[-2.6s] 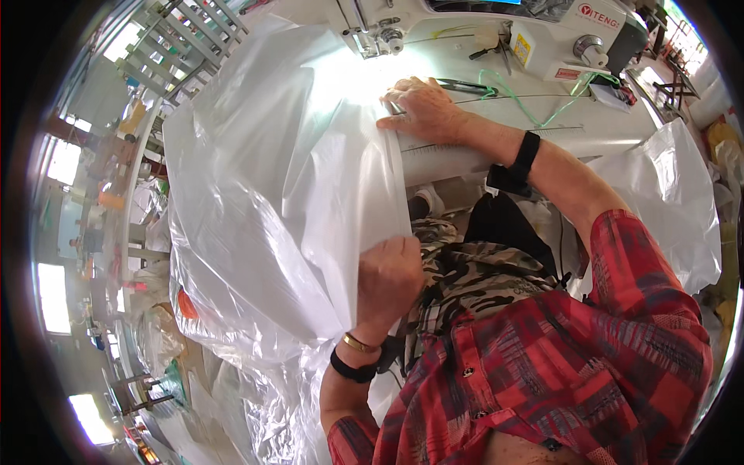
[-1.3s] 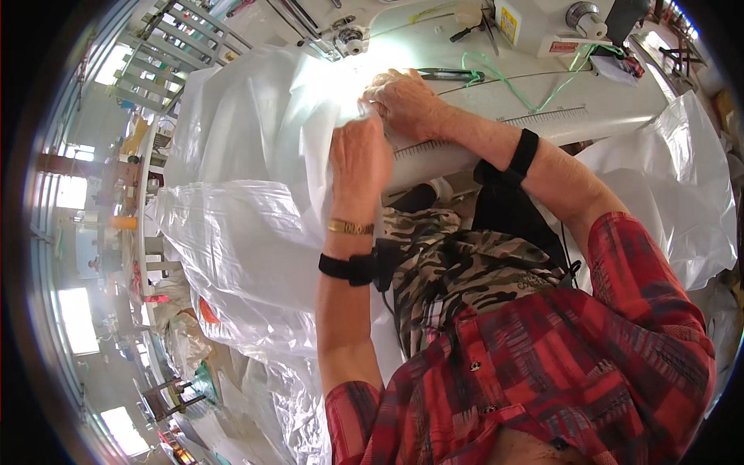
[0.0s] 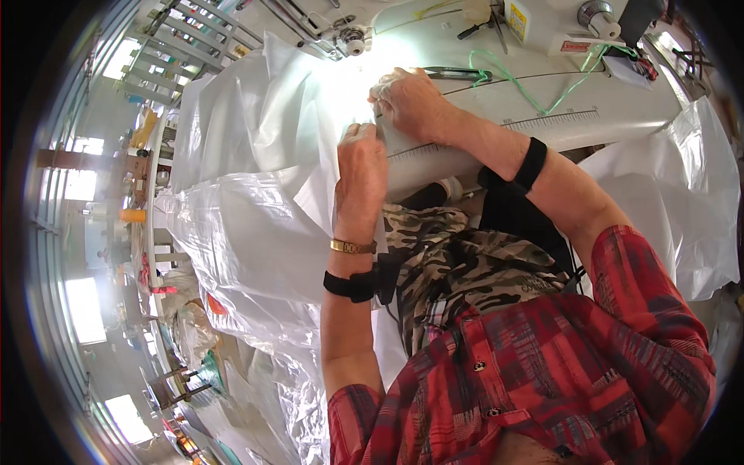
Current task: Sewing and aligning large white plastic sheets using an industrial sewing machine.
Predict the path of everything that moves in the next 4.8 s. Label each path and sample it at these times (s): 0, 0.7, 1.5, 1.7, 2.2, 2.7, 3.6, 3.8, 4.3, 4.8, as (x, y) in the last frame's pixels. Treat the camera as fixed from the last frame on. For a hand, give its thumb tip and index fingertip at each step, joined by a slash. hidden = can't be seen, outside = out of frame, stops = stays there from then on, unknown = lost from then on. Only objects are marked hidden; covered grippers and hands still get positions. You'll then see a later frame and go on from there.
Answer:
left hand: (371, 137)/(371, 137) (371, 118)/(372, 119) (373, 106)/(378, 106) (376, 98)/(382, 89) (387, 102)/(388, 106) (385, 104)/(380, 101) (378, 107)/(376, 106) stops
right hand: (384, 105)/(378, 102) (393, 116)/(394, 110) (383, 109)/(383, 104) (394, 102)/(385, 96) (453, 169)/(430, 154) (526, 202)/(525, 175) (503, 182)/(501, 166) (501, 182)/(499, 169) (499, 174)/(499, 168) (516, 182)/(512, 172)

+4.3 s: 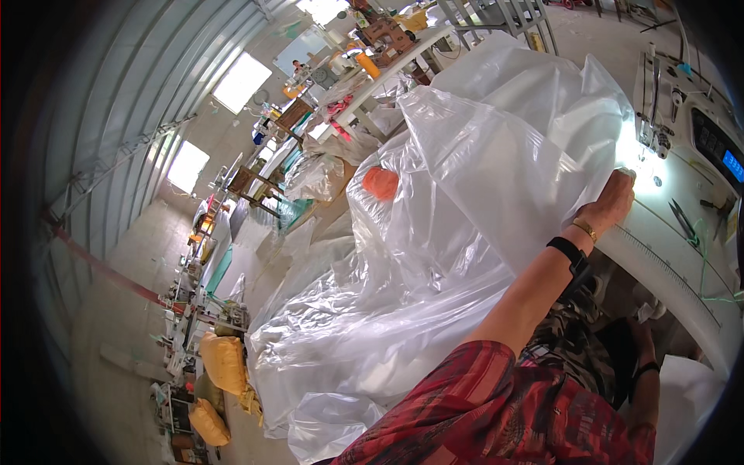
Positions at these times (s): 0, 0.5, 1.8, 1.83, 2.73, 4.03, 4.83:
right hand: (630, 320)/(633, 316) (634, 336)/(638, 328) (617, 340)/(638, 315) (617, 340)/(638, 315) unknown

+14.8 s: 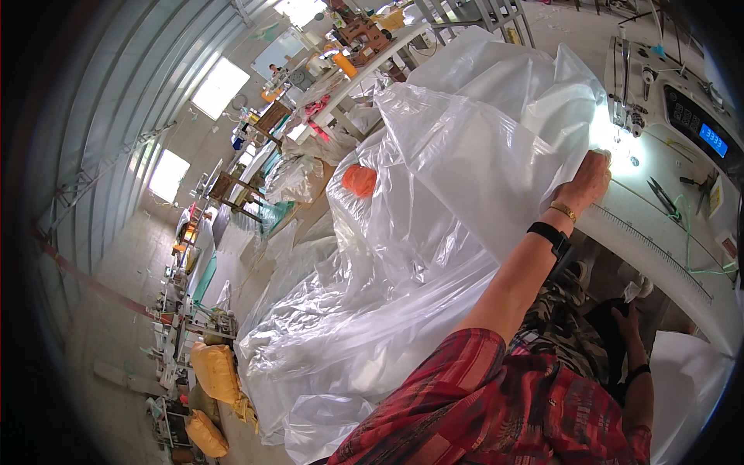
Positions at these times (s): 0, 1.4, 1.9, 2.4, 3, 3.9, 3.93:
large translucent white plastic sheet: (488, 134) (496, 132) (514, 117) (512, 133) (502, 136) (506, 154) (507, 152)
left hand: (604, 170)/(603, 167) (592, 165)/(591, 164) (577, 157)/(578, 153) (577, 149)/(569, 148) (591, 161)/(589, 157) (416, 99)/(417, 92) (422, 95)/(421, 88)
right hand: (613, 312)/(628, 297) (603, 310)/(622, 298) (598, 302)/(617, 292) (596, 304)/(612, 290) (610, 306)/(624, 294) (599, 240)/(595, 219) (600, 236)/(595, 214)

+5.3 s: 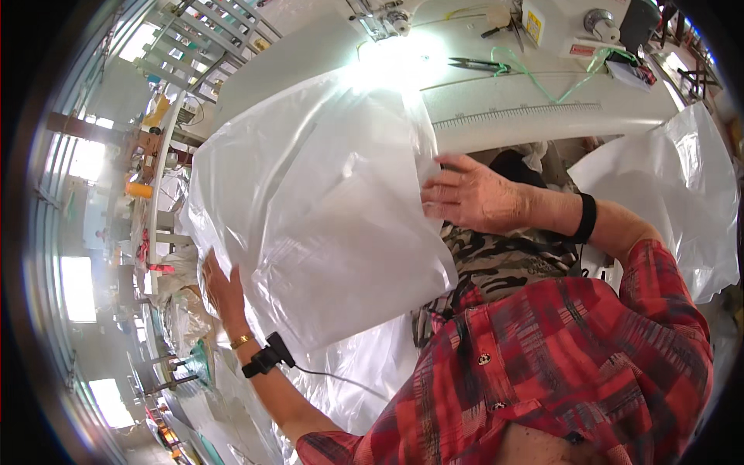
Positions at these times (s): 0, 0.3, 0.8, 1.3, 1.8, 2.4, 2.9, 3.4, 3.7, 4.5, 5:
large translucent white plastic sheet: (320, 203) (313, 201) (315, 211) (317, 213) (323, 215) (327, 215) (327, 209) (325, 211) (325, 209) (332, 212) (339, 212)
left hand: (234, 265)/(213, 250) (439, 299)/(447, 282) (321, 245)/(305, 220) (303, 233)/(288, 213) (384, 237)/(376, 226) (400, 230)/(398, 217) (398, 240)/(397, 247) (374, 269)/(383, 286) (365, 267)/(377, 278) (366, 261)/(373, 257) (475, 241)/(476, 227)
right hand: (453, 215)/(431, 209) (406, 247)/(380, 234) (445, 247)/(428, 241) (435, 265)/(422, 258) (460, 263)/(444, 257) (464, 263)/(450, 257) (464, 266)/(447, 261) (440, 199)/(427, 201) (451, 195)/(439, 203) (443, 240)/(431, 250) (495, 194)/(486, 203)

